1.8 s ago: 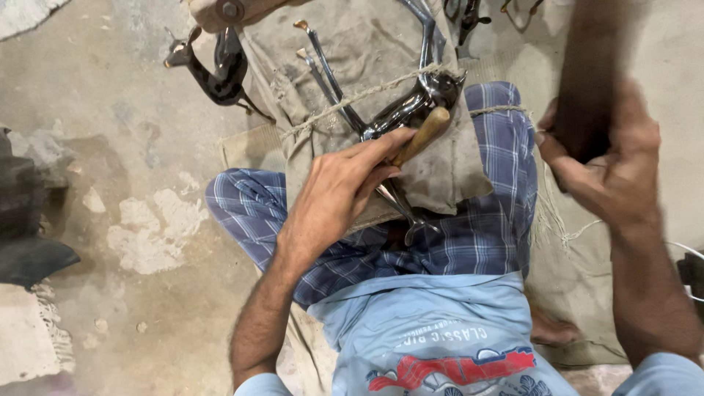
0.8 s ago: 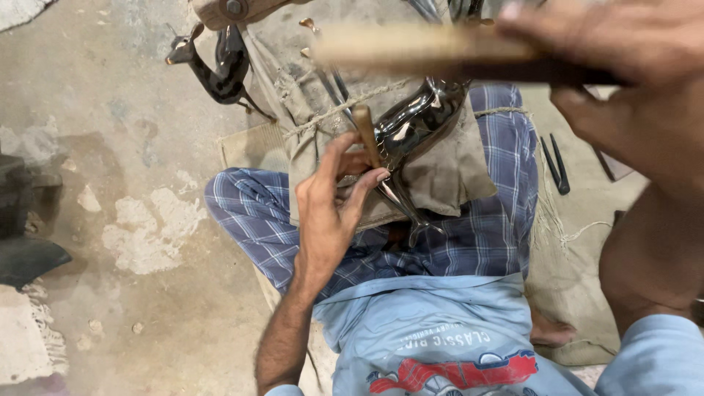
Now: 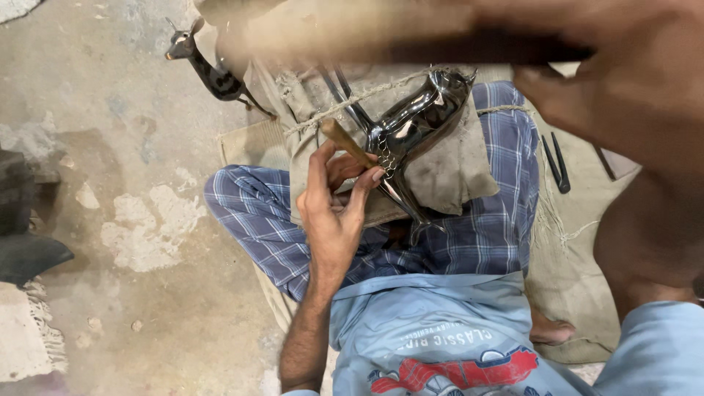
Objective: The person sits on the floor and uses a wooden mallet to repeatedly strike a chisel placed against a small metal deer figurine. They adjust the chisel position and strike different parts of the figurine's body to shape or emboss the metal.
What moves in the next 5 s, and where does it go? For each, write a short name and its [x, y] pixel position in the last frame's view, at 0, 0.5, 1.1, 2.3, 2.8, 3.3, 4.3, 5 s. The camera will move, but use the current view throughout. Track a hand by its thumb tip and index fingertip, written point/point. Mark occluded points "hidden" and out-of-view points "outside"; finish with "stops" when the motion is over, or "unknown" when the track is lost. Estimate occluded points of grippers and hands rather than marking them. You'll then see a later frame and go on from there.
wooden mallet stick: [440, 33] [443, 35] [512, 57] [529, 133] [527, 192] [614, 189] [593, 242] [551, 123]
wooden-handled chisel: [350, 145] [349, 147] [405, 137] [448, 155] [427, 186] [428, 134] [457, 194] [408, 130]
left hand: [374, 171]/[338, 140] [378, 172]/[337, 141] [403, 176]/[392, 129] [415, 183]/[439, 139] [401, 191]/[444, 180] [415, 173]/[428, 118] [415, 179]/[459, 177] [401, 170]/[404, 120]
right hand: [512, 71]/[468, 18] [499, 55]/[427, 2] [567, 94]/[547, 26] [569, 159]/[581, 126] [554, 182]/[566, 166] [513, 202]/[526, 193] [531, 214]/[565, 196] [536, 171]/[572, 121]

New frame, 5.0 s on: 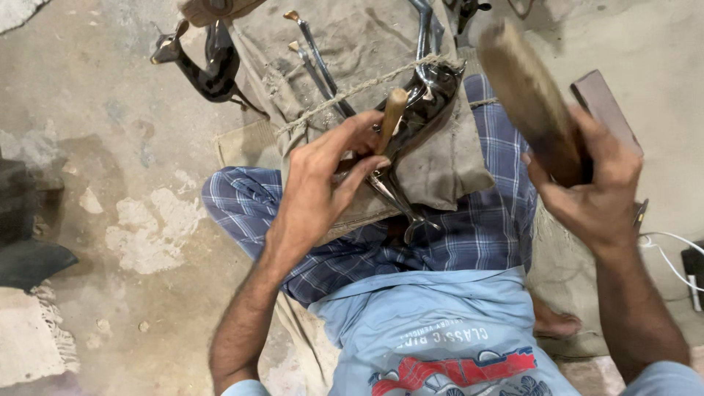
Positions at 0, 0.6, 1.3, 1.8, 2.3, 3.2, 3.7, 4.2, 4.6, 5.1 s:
wooden mallet stick: [539, 110] [511, 36] [490, 54] outside [578, 4] [550, 39] [526, 66] [524, 102] [523, 111] [515, 112]
wooden-handled chisel: [388, 124] [387, 122] [367, 119] [342, 127] [316, 144] [390, 89] [404, 87] [413, 93] [427, 106] [412, 95]
left hand: [385, 165]/[383, 114] [381, 161]/[376, 112] [372, 158]/[355, 112] [361, 160]/[332, 120] [351, 164]/[307, 138] [384, 134]/[379, 79] [390, 131]/[395, 76] [386, 134]/[409, 84] [390, 139]/[424, 88] [379, 128]/[401, 82]
right hand: [527, 160]/[561, 108] [567, 77]/[542, 8] [559, 70]/[518, 11] [555, 31]/[543, 14] unknown

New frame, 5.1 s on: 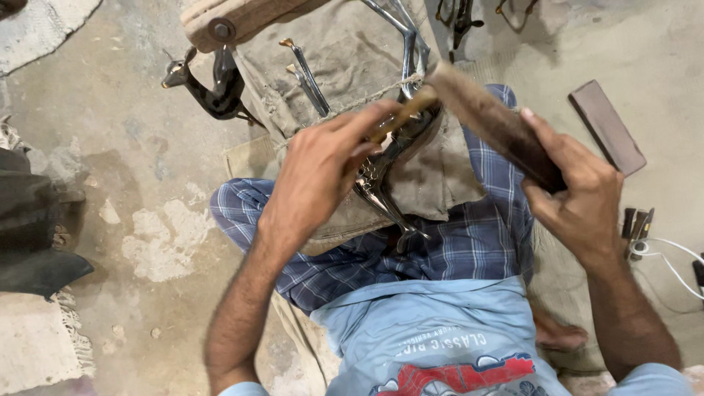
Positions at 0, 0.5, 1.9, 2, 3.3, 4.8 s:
wooden mallet stick: [504, 130] [406, 213] [452, 100] [449, 108] [468, 111] [364, 100]
wooden-handled chisel: [401, 116] [233, 193] [339, 143] [346, 141] [342, 143] [300, 159]
left hand: [372, 146]/[390, 104] [273, 207]/[233, 186] [340, 176]/[328, 130] [343, 178]/[334, 130] [340, 180]/[330, 133] [322, 181]/[286, 151]
right hand: [530, 182]/[533, 123] [430, 247]/[432, 208] [487, 150]/[479, 90] [484, 153]/[476, 96] [490, 138]/[464, 82] [442, 91]/[366, 44]

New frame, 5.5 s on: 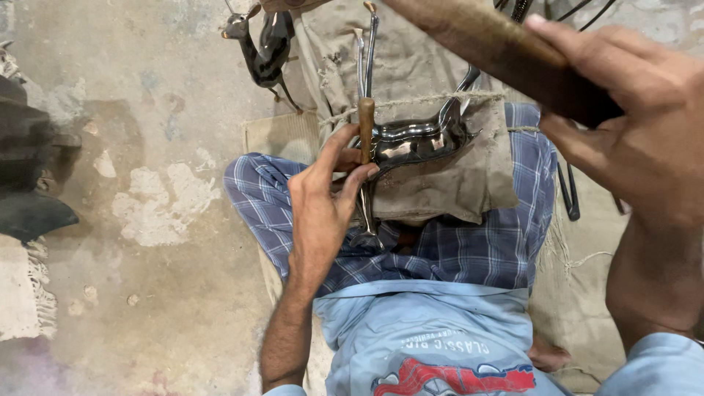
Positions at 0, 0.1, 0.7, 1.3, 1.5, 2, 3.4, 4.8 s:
wooden mallet stick: [512, 57] [495, 100] [515, 74] [511, 40] [470, 50] [421, 60] [435, 95] [385, 60]
wooden-handled chisel: [366, 132] [367, 134] [376, 132] [364, 130] [356, 133] [338, 142] [344, 155] [330, 159]
left hand: [370, 169]/[356, 123] [373, 169]/[357, 123] [376, 175]/[367, 121] [371, 170]/[352, 121] [369, 171]/[348, 124] [361, 170]/[329, 137] [362, 177]/[329, 144] [357, 181]/[321, 153]
right hand: [548, 114]/[522, 41] [547, 123]/[521, 50] [558, 112]/[537, 47] [542, 87]/[505, 23] [528, 81]/[478, 22] [497, 78]/[446, 22] [506, 94]/[445, 32] [472, 82]/[407, 36]

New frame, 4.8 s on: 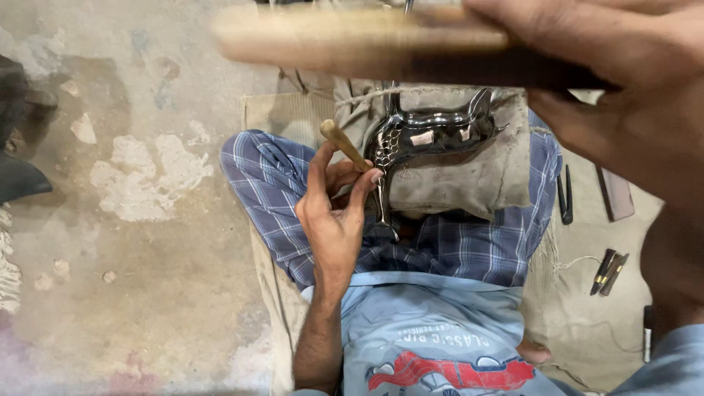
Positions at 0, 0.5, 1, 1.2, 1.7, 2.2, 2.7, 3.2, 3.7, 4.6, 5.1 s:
wooden mallet stick: [440, 46] [426, 69] [423, 75] [464, 103] [452, 113] [487, 50] [447, 86] [446, 93] [453, 114] [546, 51] [523, 104]
wooden-handled chisel: [347, 147] [341, 160] [346, 160] [351, 160] [355, 171] [349, 169] [348, 164] [347, 164] [355, 169] [374, 132] [395, 128]
left hand: [373, 173]/[337, 141] [372, 178]/[329, 153] [370, 180]/[336, 152] [375, 183]/[341, 150] [373, 187]/[343, 156] [368, 185]/[334, 151] [371, 183]/[340, 149] [370, 184]/[334, 151] [368, 187]/[339, 154] [382, 168]/[368, 120] [390, 169]/[388, 114]
right hand: [527, 80]/[473, 23] [517, 94]/[452, 36] [537, 96]/[474, 40] [562, 103]/[493, 55] [560, 108]/[496, 53] [551, 102]/[558, 12] [542, 98]/[481, 31] [528, 101]/[467, 46] [557, 110]/[487, 50] [581, 114]/[573, 35] [563, 136]/[545, 75]

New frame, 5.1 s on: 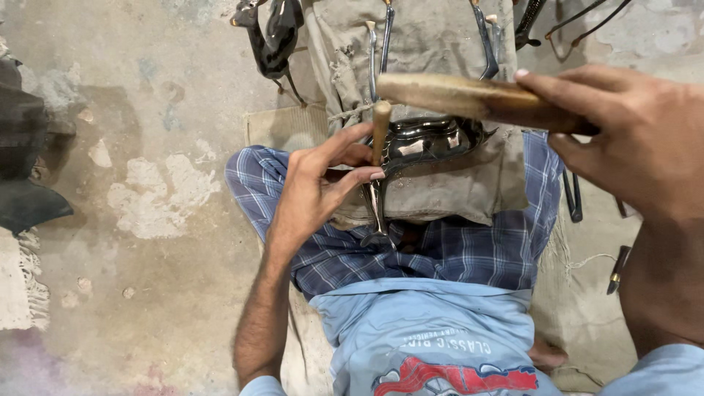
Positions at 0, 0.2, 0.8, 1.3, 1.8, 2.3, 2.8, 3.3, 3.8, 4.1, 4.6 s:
wooden mallet stick: [506, 103] [506, 107] [520, 97] [517, 112] [532, 103] [550, 74] [495, 102] [514, 98] [511, 94] [513, 111] [500, 112]
wooden-handled chisel: [380, 134] [387, 135] [387, 139] [372, 147] [386, 131] [384, 130] [366, 137] [370, 139] [381, 137] [391, 139] [368, 151]
left hand: [378, 175]/[371, 121] [381, 175]/[379, 121] [380, 177]/[381, 126] [369, 170]/[367, 130] [384, 157]/[373, 120] [377, 155]/[371, 119] [374, 156]/[357, 126] [382, 157]/[360, 123] [384, 159]/[372, 126] [384, 158]/[379, 121] [380, 161]/[361, 138]
right hand: [550, 134]/[524, 74] [550, 138]/[525, 79] [563, 127]/[554, 61] [573, 138]/[556, 75] [578, 132]/[561, 75] [578, 117]/[573, 64] [582, 117]/[550, 78] [603, 112]/[578, 70] [592, 119]/[579, 77] [603, 121]/[578, 86] [604, 114]/[568, 84]

